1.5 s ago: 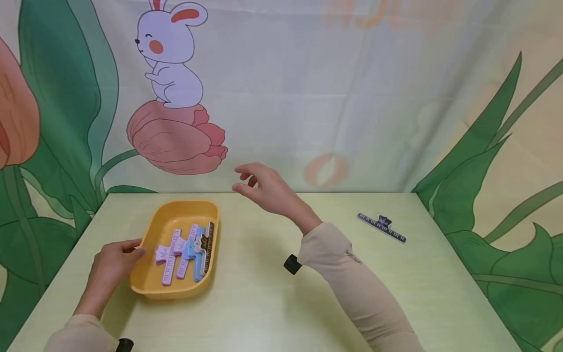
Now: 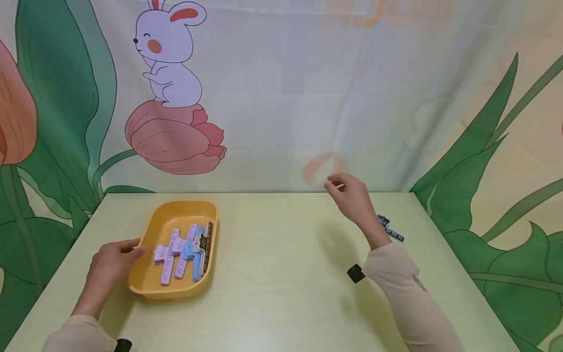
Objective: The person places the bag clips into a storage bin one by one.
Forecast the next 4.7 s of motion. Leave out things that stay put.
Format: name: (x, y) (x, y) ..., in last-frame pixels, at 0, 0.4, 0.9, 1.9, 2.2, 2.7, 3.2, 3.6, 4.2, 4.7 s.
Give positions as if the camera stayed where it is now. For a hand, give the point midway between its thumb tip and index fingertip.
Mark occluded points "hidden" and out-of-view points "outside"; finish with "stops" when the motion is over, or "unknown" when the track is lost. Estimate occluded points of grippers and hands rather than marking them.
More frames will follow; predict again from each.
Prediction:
right hand: (315, 181) (333, 185) (356, 189) (384, 198) (385, 199) (382, 203) (377, 205) (373, 208) (368, 216) (364, 215)

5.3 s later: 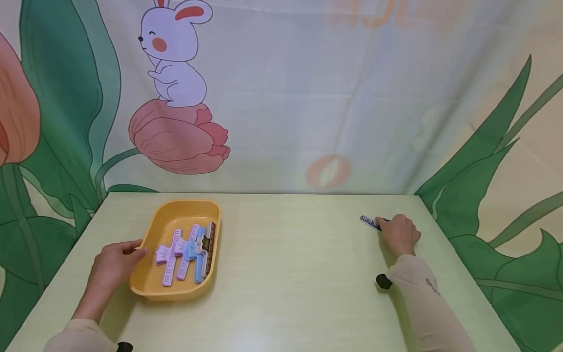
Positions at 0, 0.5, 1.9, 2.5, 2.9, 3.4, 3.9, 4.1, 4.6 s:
black and white bag clip: (378, 226) (378, 226) (394, 218) (398, 205) (401, 197) (402, 190) (407, 185) stops
right hand: (366, 220) (366, 219) (380, 208) (382, 195) (385, 189) (388, 183) (391, 178) stops

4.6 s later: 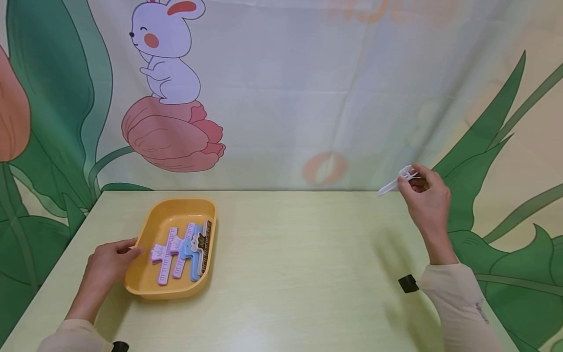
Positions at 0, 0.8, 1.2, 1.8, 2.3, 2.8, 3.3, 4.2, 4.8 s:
black and white bag clip: (400, 180) (387, 182) (376, 182) (351, 182) (328, 181) (307, 180) (285, 180) (245, 183) (216, 191)
right hand: (386, 172) (374, 174) (362, 174) (340, 173) (321, 171) (301, 170) (281, 170) (243, 172) (218, 178)

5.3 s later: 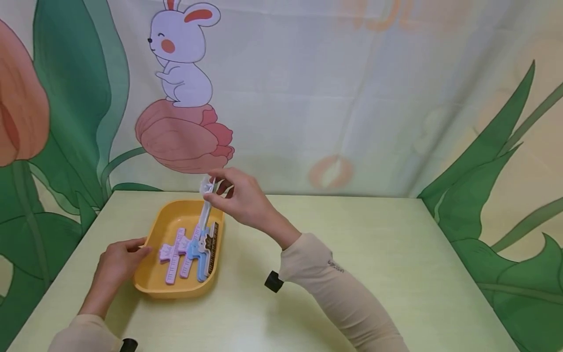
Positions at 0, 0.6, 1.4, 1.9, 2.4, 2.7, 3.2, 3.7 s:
black and white bag clip: (207, 199) (191, 203) (188, 208) (191, 214) (196, 219) (198, 223) (200, 229) (202, 234)
right hand: (208, 185) (194, 187) (191, 192) (194, 198) (198, 204) (200, 208) (202, 214) (203, 219)

